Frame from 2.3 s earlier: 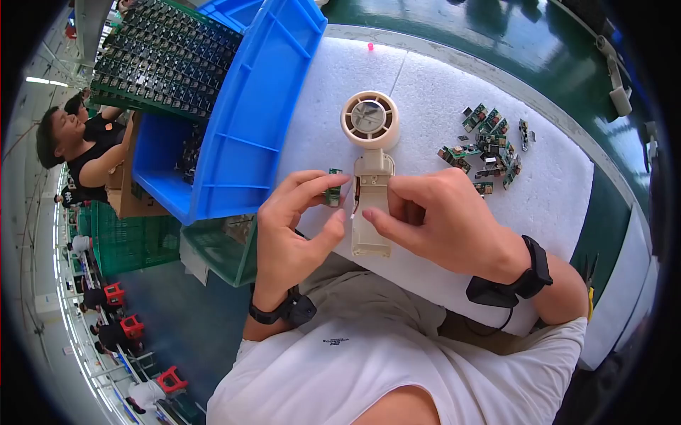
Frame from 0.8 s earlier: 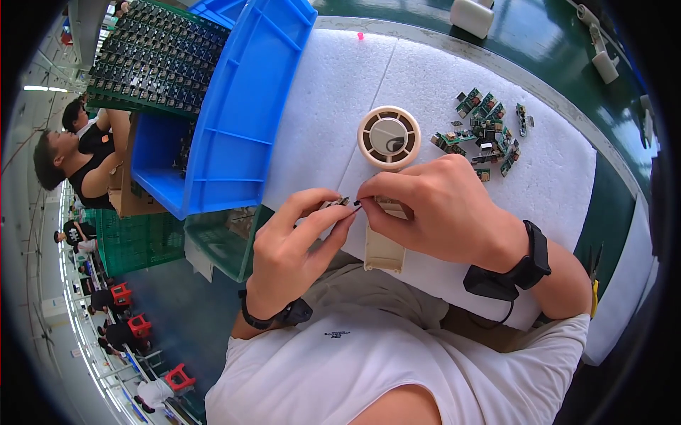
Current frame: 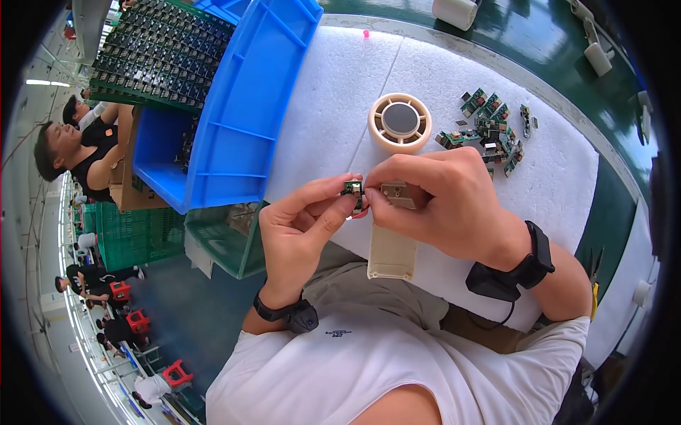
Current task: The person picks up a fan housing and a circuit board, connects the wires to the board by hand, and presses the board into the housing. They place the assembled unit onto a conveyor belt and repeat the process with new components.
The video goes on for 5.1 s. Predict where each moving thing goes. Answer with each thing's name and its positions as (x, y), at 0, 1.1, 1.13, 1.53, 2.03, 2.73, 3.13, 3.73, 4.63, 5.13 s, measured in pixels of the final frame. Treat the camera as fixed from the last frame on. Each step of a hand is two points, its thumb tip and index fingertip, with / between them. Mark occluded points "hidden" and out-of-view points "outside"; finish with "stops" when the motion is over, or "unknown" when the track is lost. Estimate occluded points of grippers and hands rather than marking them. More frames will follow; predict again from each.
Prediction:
cream handheld fan housing: (397, 183) (397, 188) (396, 187) (398, 185) (401, 186) (404, 185) (405, 180) (377, 72) outside outside
small green circuit board: (353, 194) (356, 191) (355, 190) (358, 189) (360, 190) (364, 187) (364, 178) (353, 68) outside hidden
cream handheld fan housing: (597, 54) (597, 54) (597, 54) (597, 54) (597, 54) (597, 54) (597, 54) (597, 54) outside hidden
left hand: (346, 207)/(346, 177) (347, 199)/(349, 174) (347, 199)/(349, 173) (351, 198)/(353, 171) (353, 202)/(355, 175) (364, 200)/(357, 182) (362, 194)/(355, 176) (382, 95)/(370, 51) (507, 11)/outside unknown
right hand: (380, 195)/(375, 184) (380, 201)/(375, 190) (379, 204)/(373, 192) (379, 203)/(375, 199) (387, 191)/(383, 184) (386, 195)/(398, 178) (378, 191)/(390, 166) (374, 185)/(399, 192) (418, 92)/(380, 200) (437, 79)/(398, 193)

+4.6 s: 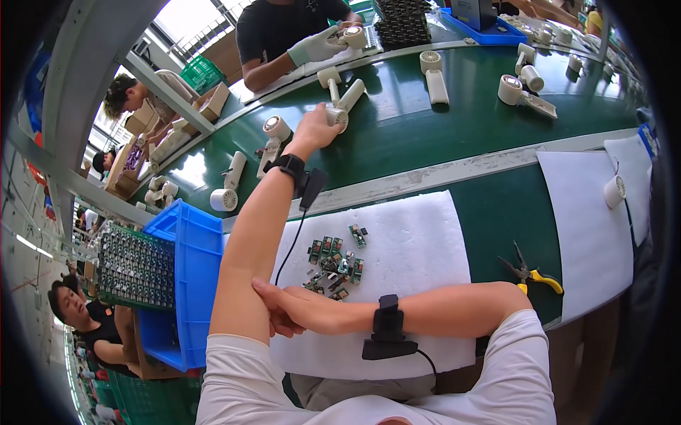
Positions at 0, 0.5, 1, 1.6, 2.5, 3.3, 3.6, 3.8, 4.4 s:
cream handheld fan housing: (346, 104) (212, 171) (234, 311) (230, 331) (270, 323) stops
small green circuit board: hidden hidden hidden (288, 268) (255, 333) (263, 342) (266, 345) (276, 345) (272, 334)
left hand: (342, 127)/(323, 107) (226, 197)/(192, 153) (251, 292)/(219, 261) (289, 288)/(286, 273) (258, 339)/(251, 331) (284, 341)/(275, 348) (276, 342)/(267, 347) (287, 354)/(280, 352) (272, 344)/(265, 329)
right hand: (257, 276)/(281, 334) (271, 258)/(282, 328) (256, 308)/(253, 306) (267, 355)/(259, 338) (298, 336)/(306, 325) (293, 330)/(279, 326) (292, 334)/(285, 328) (289, 334)/(286, 329) (288, 334)/(279, 328)

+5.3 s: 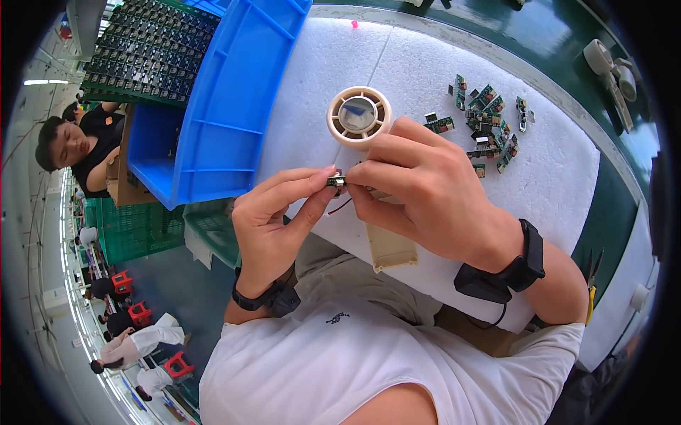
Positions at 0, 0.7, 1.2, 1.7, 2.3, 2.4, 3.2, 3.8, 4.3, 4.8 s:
cream handheld fan housing: (375, 176) (384, 167) (358, 174) (365, 168) (366, 167) (367, 164) (385, 170) outside outside outside
small green circuit board: (336, 183) (349, 165) (339, 171) (349, 169) (353, 168) (357, 168) (338, 168) outside outside outside
cream handheld fan housing: (608, 79) (608, 79) (608, 79) (608, 79) (608, 79) (608, 79) (608, 79) (608, 79) (608, 79) (589, 30)
left hand: (325, 195)/(330, 172) (335, 180)/(343, 157) (334, 182)/(331, 151) (343, 178)/(343, 148) (346, 181)/(345, 157) (348, 182)/(349, 159) (359, 191)/(330, 132) outside outside outside
right hand: (361, 192)/(362, 186) (368, 176)/(365, 169) (366, 186)/(360, 176) (369, 176)/(364, 166) (377, 167)/(375, 161) (377, 173)/(377, 165) (361, 172)/(363, 160) (344, 181)/(341, 172) (343, 199)/(338, 195) (342, 202)/(337, 194)

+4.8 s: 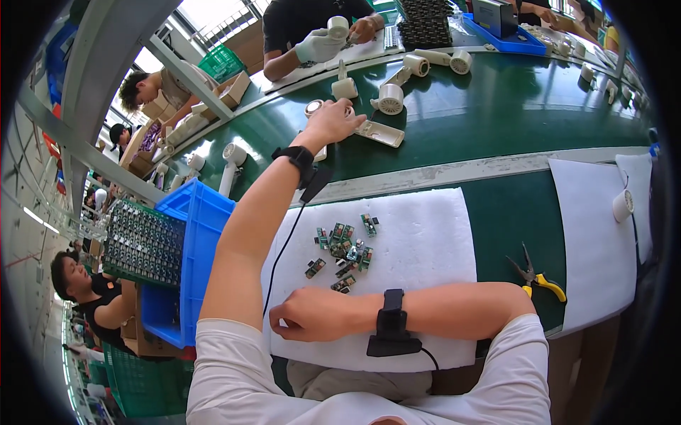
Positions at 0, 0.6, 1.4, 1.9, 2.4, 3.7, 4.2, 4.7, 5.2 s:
cream handheld fan housing: (366, 126) (243, 249) hidden hidden (261, 278) (261, 278) (295, 299) stops
small green circuit board: hidden hidden hidden hidden hidden (252, 304) (255, 310) (258, 315) (261, 321)
round cream fan head: (389, 99) (389, 99) (371, 106) (539, 183) (554, 201) stops
left hand: (356, 113)/(343, 109) (245, 218)/(238, 197) (367, 109)/(355, 92) (531, 191)/(523, 160) (343, 137)/(332, 116) (259, 300)/(253, 299) (284, 319)/(277, 322) (276, 310)/(275, 319) (274, 324)/(271, 311)
right hand: (281, 331)/(280, 328) (269, 345)/(279, 341) (282, 342)/(281, 341) (275, 337)/(270, 335) (297, 336)/(295, 335) (281, 328)/(293, 325) (291, 314)/(285, 307) stops

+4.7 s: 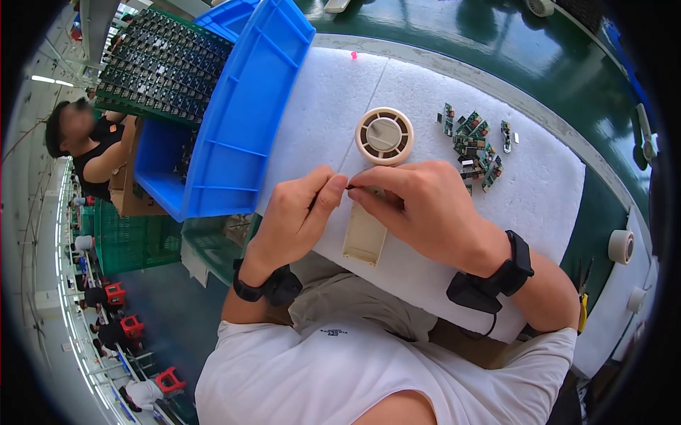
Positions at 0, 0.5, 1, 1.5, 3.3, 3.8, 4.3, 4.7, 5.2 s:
small green circuit board: (307, 185) (310, 196) (331, 186) (349, 183) (350, 189) (349, 187) (348, 195) (351, 193) (350, 189)
left hand: (340, 185)/(330, 196) (330, 204)/(332, 184) (327, 197)/(330, 175) (335, 194)/(341, 169) (338, 197)/(343, 173) (336, 200)/(339, 179) (336, 201)/(339, 186) (343, 206)/(346, 188) (343, 203)/(347, 183)
right hand: (362, 199)/(359, 187) (363, 195)/(359, 187) (355, 203)/(353, 194) (366, 196)/(364, 186) (360, 216)/(350, 208) (371, 193)/(361, 183) (371, 197)/(365, 193) (364, 203)/(365, 196) (363, 198)/(367, 190)

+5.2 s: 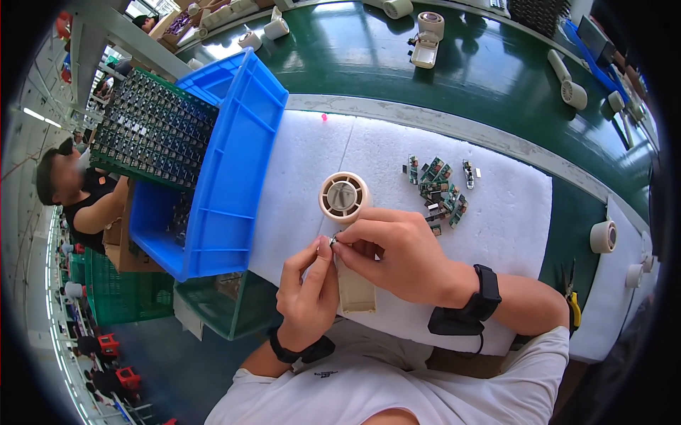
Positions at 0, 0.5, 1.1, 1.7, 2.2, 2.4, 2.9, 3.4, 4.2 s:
cream handheld fan housing: (351, 239) (351, 236) (345, 78) (384, 35) stops
small green circuit board: (332, 243) (330, 237) (328, 73) (365, 36) stops
cream handheld fan housing: (568, 83) (568, 83) (568, 83) (568, 83) (553, 61) (539, 67) (532, 24) (333, 285) (353, 244)
left hand: (327, 256)/(328, 238) (328, 250)/(322, 229) (340, 80)/(328, 66) (522, 83)/(513, 50) (533, 94)/(537, 70) (522, 95)/(523, 67) (426, 112)/(447, 41) (281, 270)/(297, 266) (421, 163)/(418, 146)
right hand: (343, 251)/(346, 243) (344, 247)/(343, 237) (334, 238)/(327, 229) (320, 262)/(316, 259) (354, 277)/(336, 257) (338, 278)/(322, 257) (322, 251)/(325, 254) (316, 263)/(308, 238) (342, 242)/(348, 181)

